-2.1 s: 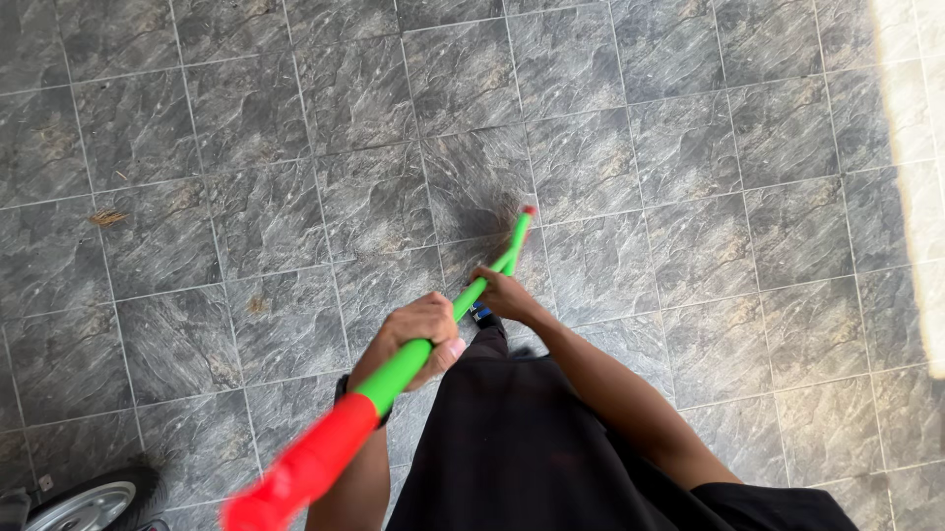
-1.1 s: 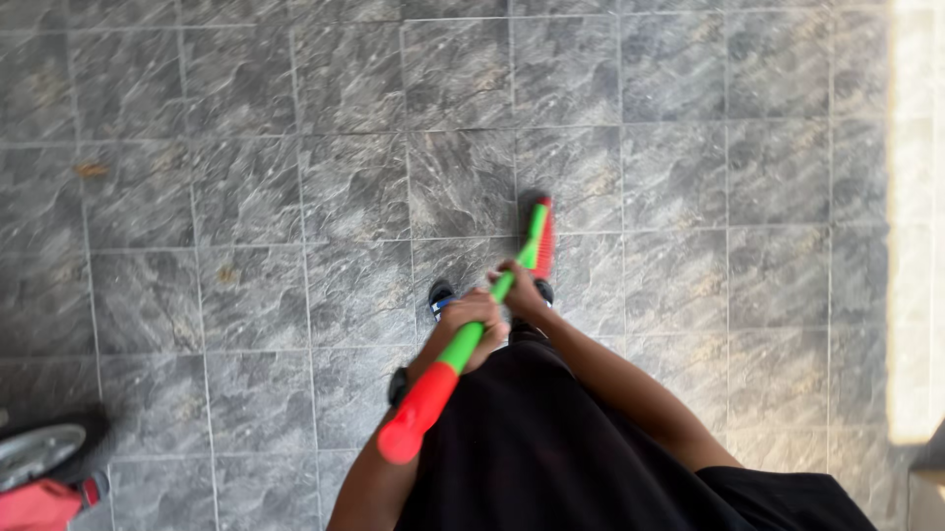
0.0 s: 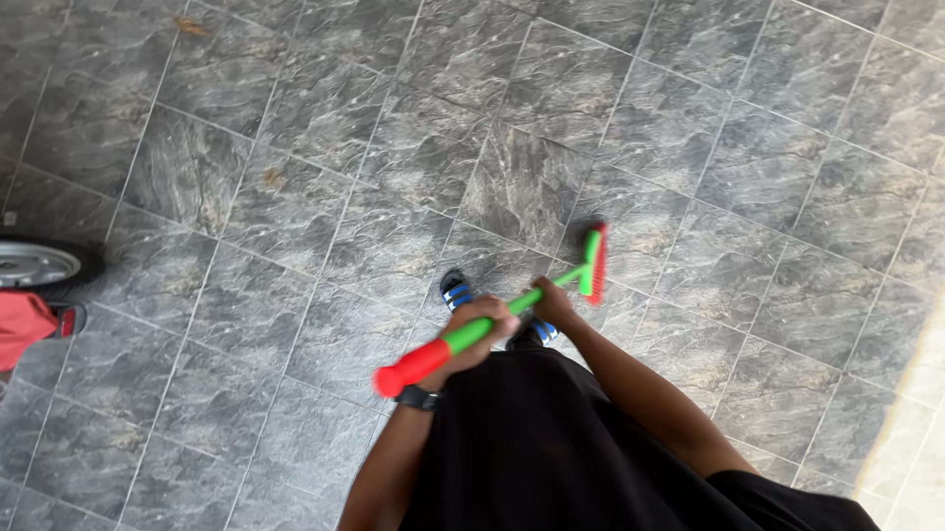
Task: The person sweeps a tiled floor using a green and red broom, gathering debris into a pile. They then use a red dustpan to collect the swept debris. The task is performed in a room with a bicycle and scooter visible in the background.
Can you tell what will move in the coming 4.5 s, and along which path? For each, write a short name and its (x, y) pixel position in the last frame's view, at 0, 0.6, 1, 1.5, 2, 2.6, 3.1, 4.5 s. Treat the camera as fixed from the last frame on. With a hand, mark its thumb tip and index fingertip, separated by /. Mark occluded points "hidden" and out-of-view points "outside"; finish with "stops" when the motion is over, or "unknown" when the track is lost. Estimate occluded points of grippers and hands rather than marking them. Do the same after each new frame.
green and red broom: (520, 305) (375, 269) (454, 278) (385, 260) (567, 270) (593, 240) (574, 210) (520, 148)
left hand: (518, 324)/(504, 329) (333, 313)/(300, 322) (407, 280)/(390, 292) (364, 298)/(323, 307) (556, 262)/(556, 268) (639, 252)/(616, 255) (624, 205)/(587, 214) (525, 80)/(501, 96)
right hand: (521, 288)/(530, 283) (400, 257)/(412, 248) (479, 278)/(485, 270) (400, 256)/(410, 244) (580, 278)/(579, 268) (571, 237)/(574, 231) (569, 218)/(567, 202) (535, 187)/(537, 173)

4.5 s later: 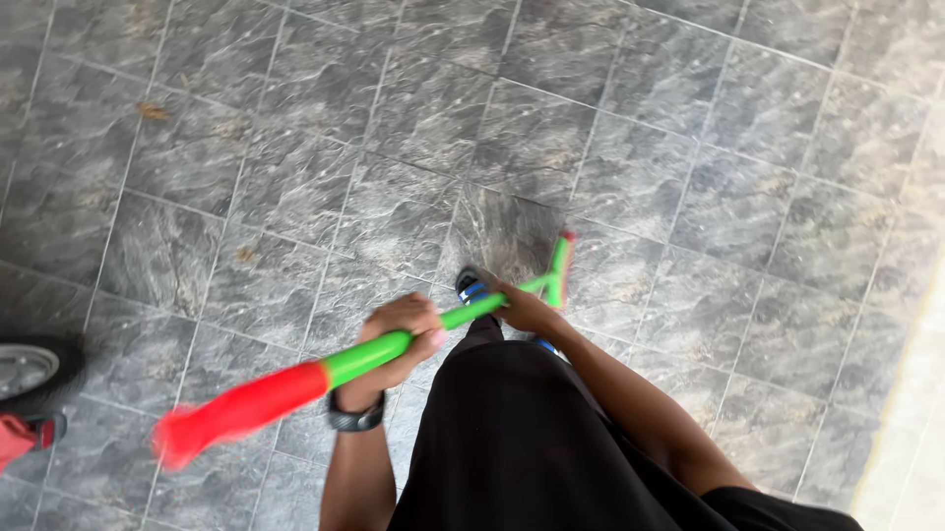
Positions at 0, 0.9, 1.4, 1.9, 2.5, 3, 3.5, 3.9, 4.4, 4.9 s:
green and red broom: (465, 314) (591, 376) (696, 412) (656, 289) (715, 246) (808, 289) (784, 248) (831, 273) (719, 237) (645, 212)
left hand: (444, 335)/(422, 346) (672, 484)/(629, 479) (727, 448)/(711, 445) (715, 305)/(693, 306) (813, 240)/(784, 240) (891, 301)/(873, 298) outside/(939, 283) (909, 284)/(891, 285) (806, 239)/(781, 245) (756, 220)/(721, 233)
right hand: (493, 311)/(495, 294) (566, 339)/(570, 329) (685, 405)/(689, 390) (622, 281)/(627, 278) (674, 268)/(679, 254) (756, 284)/(758, 278) (703, 247)/(705, 233) (792, 279)/(790, 262) (677, 232)/(680, 230) (604, 204)/(610, 201)

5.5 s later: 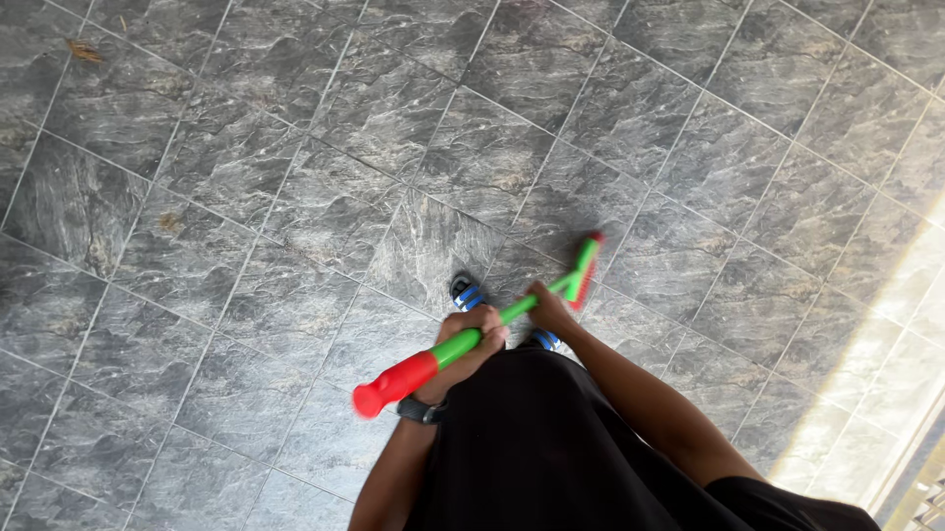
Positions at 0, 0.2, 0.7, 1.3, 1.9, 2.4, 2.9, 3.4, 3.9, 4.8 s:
green and red broom: (512, 313) (441, 291) (332, 298) (485, 274) (566, 268) (658, 270) (640, 231) (753, 276) (693, 192) (652, 118)
left hand: (506, 332)/(480, 341) (421, 319)/(392, 335) (284, 367)/(267, 394) (484, 310)/(456, 323) (590, 281)/(581, 284) (710, 275)/(688, 280) (785, 239)/(758, 251) (811, 264)/(797, 271) (831, 192)/(809, 193) (714, 57)/(689, 61)
right hand: (515, 297)/(524, 289) (453, 273)/(458, 263) (355, 260)/(367, 257) (494, 258)/(491, 244) (576, 268)/(572, 251) (637, 265)/(640, 253) (600, 233)/(599, 221) (728, 281)/(731, 266) (632, 188)/(636, 183) (622, 148)/(628, 139)

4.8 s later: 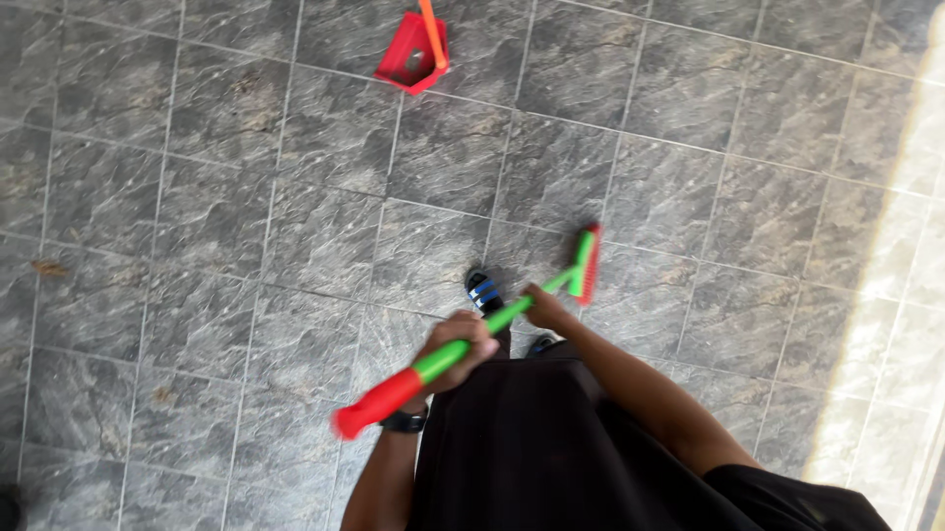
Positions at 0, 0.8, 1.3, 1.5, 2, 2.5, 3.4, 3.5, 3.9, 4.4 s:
green and red broom: (503, 317) (497, 302) (674, 299) (637, 282) (655, 288) (680, 288) (632, 306) (645, 306) (555, 302) (458, 331)
left hand: (495, 345)/(474, 353) (468, 328)/(459, 341) (710, 321)/(695, 324) (705, 307)/(681, 316) (752, 323)/(728, 331) (727, 312)/(713, 319) (656, 339)/(650, 341) (662, 332)/(657, 334) (573, 325)/(560, 342) (478, 402)/(459, 431)
right hand: (511, 299)/(515, 288) (527, 294)/(530, 272) (661, 285)/(661, 268) (608, 264)/(611, 248) (633, 283)/(628, 269) (655, 266)/(663, 256) (625, 299)/(622, 280) (638, 302)/(638, 286) (553, 285)/(553, 271) (467, 296)/(460, 284)

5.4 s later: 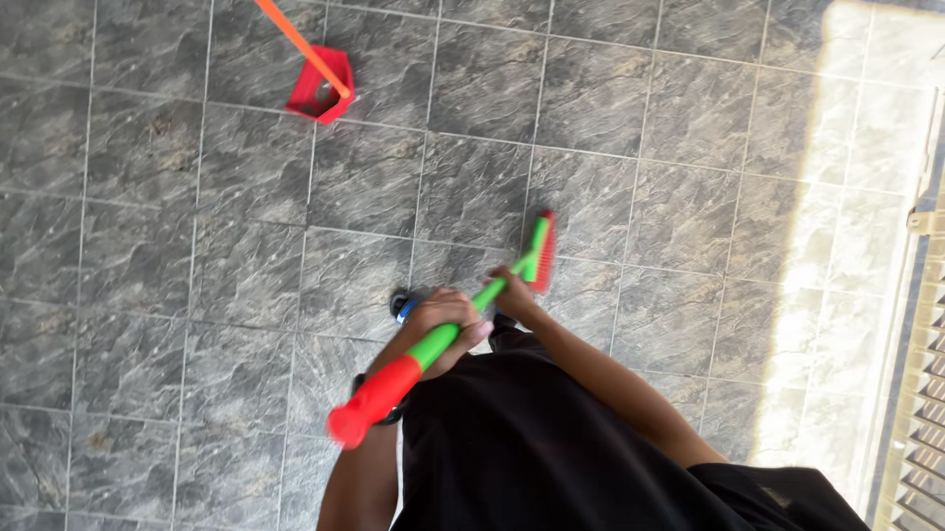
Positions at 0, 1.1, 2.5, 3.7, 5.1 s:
green and red broom: (486, 296) (535, 214) (541, 123) (468, 166) (385, 206)
left hand: (488, 332)/(469, 340) (532, 213)/(515, 212) (565, 70)/(545, 90) (458, 140)/(443, 166) (381, 194)/(365, 219)
right hand: (484, 280)/(490, 274) (547, 226)/(542, 205) (535, 151)/(528, 137) (472, 179)/(484, 171) (385, 221)/(401, 215)

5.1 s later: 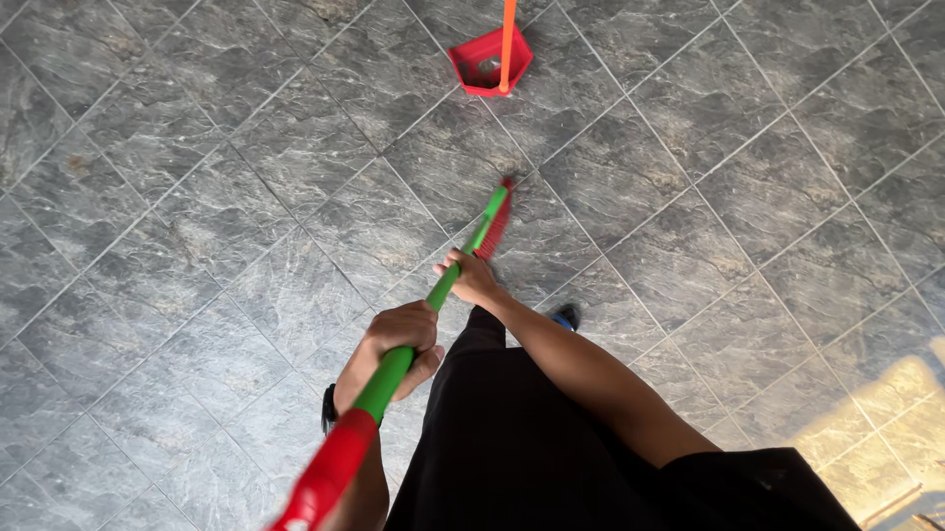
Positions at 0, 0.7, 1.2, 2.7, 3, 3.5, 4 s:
green and red broom: (440, 292) (584, 327) (572, 312) (605, 167) (598, 157) (719, 186) (684, 160)
left hand: (439, 350)/(409, 362) (577, 350)/(575, 350) (609, 362)/(584, 368) (671, 161)/(641, 159) (660, 121)/(621, 126) (770, 174)/(746, 176) (803, 164)/(774, 170)
right hand: (432, 268)/(448, 272) (594, 321)/(599, 309) (562, 288)/(564, 281) (568, 183)/(577, 175) (584, 192)/(587, 176) (693, 195)/(702, 185) (625, 177)/(635, 174)

